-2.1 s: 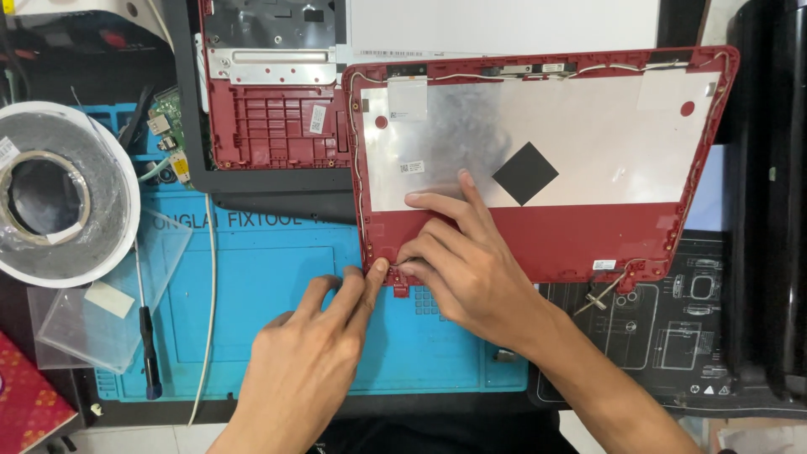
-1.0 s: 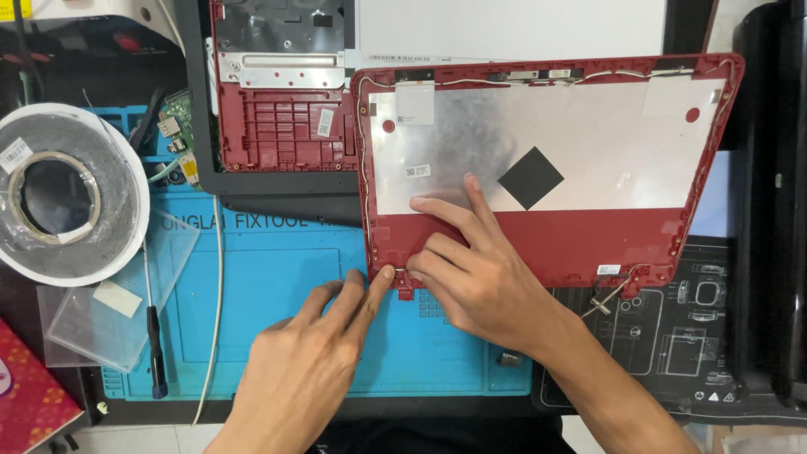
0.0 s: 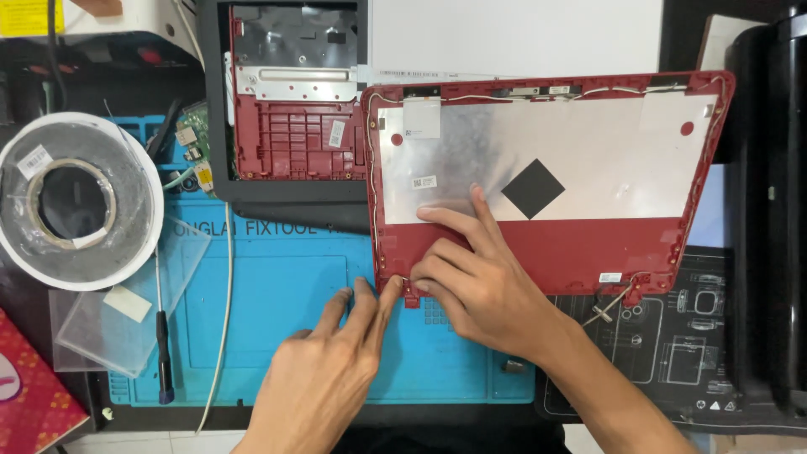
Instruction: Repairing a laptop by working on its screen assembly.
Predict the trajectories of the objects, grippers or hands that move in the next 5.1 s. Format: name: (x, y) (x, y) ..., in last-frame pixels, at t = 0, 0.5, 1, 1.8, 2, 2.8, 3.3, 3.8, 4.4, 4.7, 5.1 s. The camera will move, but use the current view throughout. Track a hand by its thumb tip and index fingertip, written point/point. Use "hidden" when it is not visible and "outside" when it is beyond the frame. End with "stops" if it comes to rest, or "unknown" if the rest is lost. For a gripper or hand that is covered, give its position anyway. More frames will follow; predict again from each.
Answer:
left hand: (354, 336)/(392, 265) (354, 337)/(394, 266) (356, 337)/(395, 267) (362, 334)/(398, 266) (364, 336)/(400, 269) (360, 335)/(400, 266) (357, 335)/(406, 263) (361, 334)/(407, 262) (368, 328)/(405, 261) stops
right hand: (427, 283)/(423, 279) (426, 284)/(417, 280) (427, 282)/(420, 278) (434, 284)/(424, 286) (436, 282)/(429, 280) (447, 282)/(442, 285) (452, 268)/(426, 271) (460, 272)/(435, 270) (438, 294)/(433, 280) (434, 295)/(428, 286) (437, 304)/(425, 288)

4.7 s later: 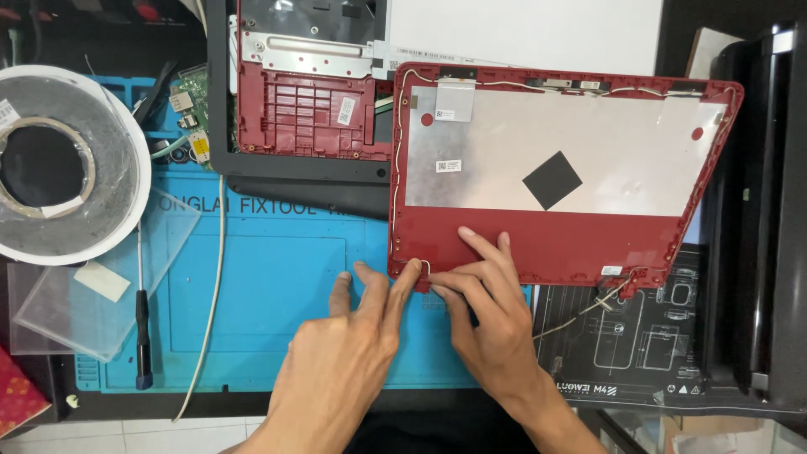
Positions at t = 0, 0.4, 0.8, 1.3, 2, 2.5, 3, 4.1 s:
thin white antenna cable: (427, 270) (427, 272) (430, 278) (426, 285) (422, 283) (421, 285) (420, 286) (423, 271)
left hand: (371, 318)/(411, 249) (372, 318)/(410, 248) (370, 321)/(422, 250) (368, 316)/(416, 251) (342, 337)/(408, 262) (359, 324)/(417, 256) (340, 336)/(413, 255) (363, 290)/(415, 256)
right hand: (438, 286)/(434, 276) (441, 295)/(431, 279) (445, 304)/(429, 283) (431, 313)/(427, 297) (434, 320)/(420, 296) (434, 322)/(418, 297) (435, 322)/(420, 298) (434, 338)/(422, 278)

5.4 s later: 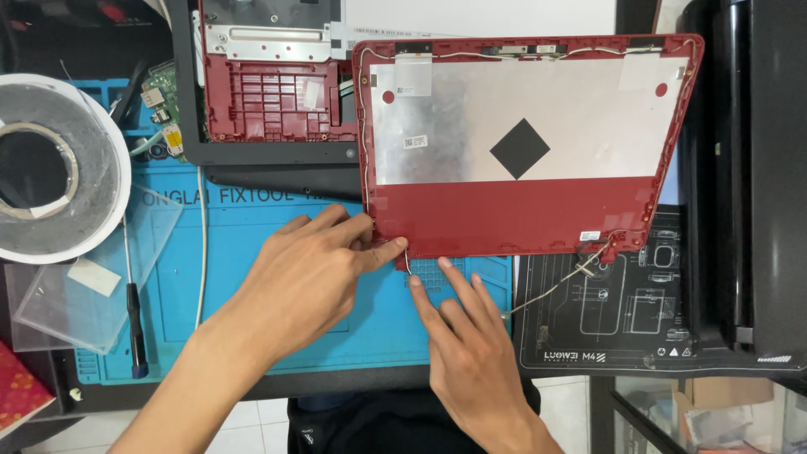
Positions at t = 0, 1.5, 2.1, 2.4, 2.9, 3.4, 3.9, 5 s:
left hand: (344, 279)/(401, 240) (343, 283)/(401, 237) (347, 283)/(399, 238) (341, 302)/(381, 248) (383, 295)/(405, 238) (370, 293)/(402, 245) (399, 300)/(407, 252) (377, 242)/(361, 199)
right hand: (437, 328)/(413, 279) (451, 324)/(413, 272) (465, 297)/(425, 259) (460, 284)/(427, 256) (460, 289)/(425, 254) (477, 296)/(432, 258) (528, 274)/(511, 251) (452, 315)/(435, 255)

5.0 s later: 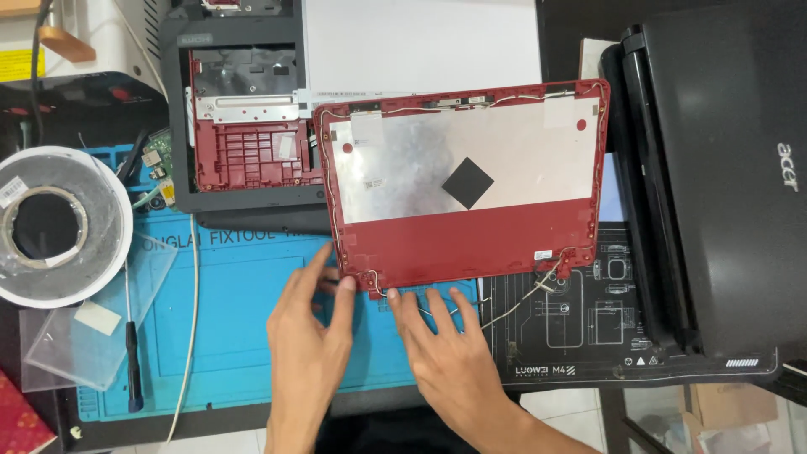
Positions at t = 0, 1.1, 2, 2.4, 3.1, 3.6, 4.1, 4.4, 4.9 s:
red laptop screen back cover: (465, 184) (421, 188) (419, 200) (417, 201) (414, 215) (409, 225) (414, 232) (412, 237) (422, 236)
white-backed LCD panel: (422, 44) (422, 44) (422, 44) (422, 44) (422, 44) (422, 44) (422, 44) (428, 74) (418, 71)
thin white antenna cable: (382, 293) (340, 334) stops
left hand: (344, 281)/(328, 245) (300, 261)/(303, 255) (277, 268)/(289, 267) (278, 271)/(279, 272) (267, 271)/(272, 283) (264, 287)/(270, 313) (245, 239)/(230, 237) (367, 64)/(281, 11) (323, 5)/(299, 20)
right hand: (420, 344)/(398, 289) (438, 377)/(418, 342) (548, 241)/(555, 214) (551, 235)/(558, 216) (552, 238)/(549, 254) (552, 227)/(548, 254) (556, 234)/(551, 246) (553, 240)/(547, 253) (559, 251)/(549, 254)

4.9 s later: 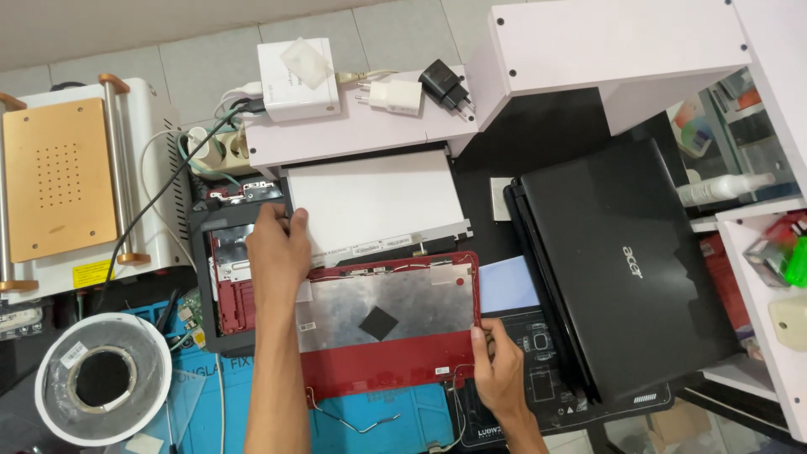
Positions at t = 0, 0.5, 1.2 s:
red laptop screen back cover: (382, 327) (393, 350) (447, 281)
white-backed LCD panel: (375, 206) (376, 219) (317, 309)
left hand: (301, 209)/(289, 213) (280, 212)/(284, 220) (201, 356)/(200, 333)
right hand: (475, 329)/(472, 329) (501, 342)/(484, 344) (464, 300)/(457, 294)

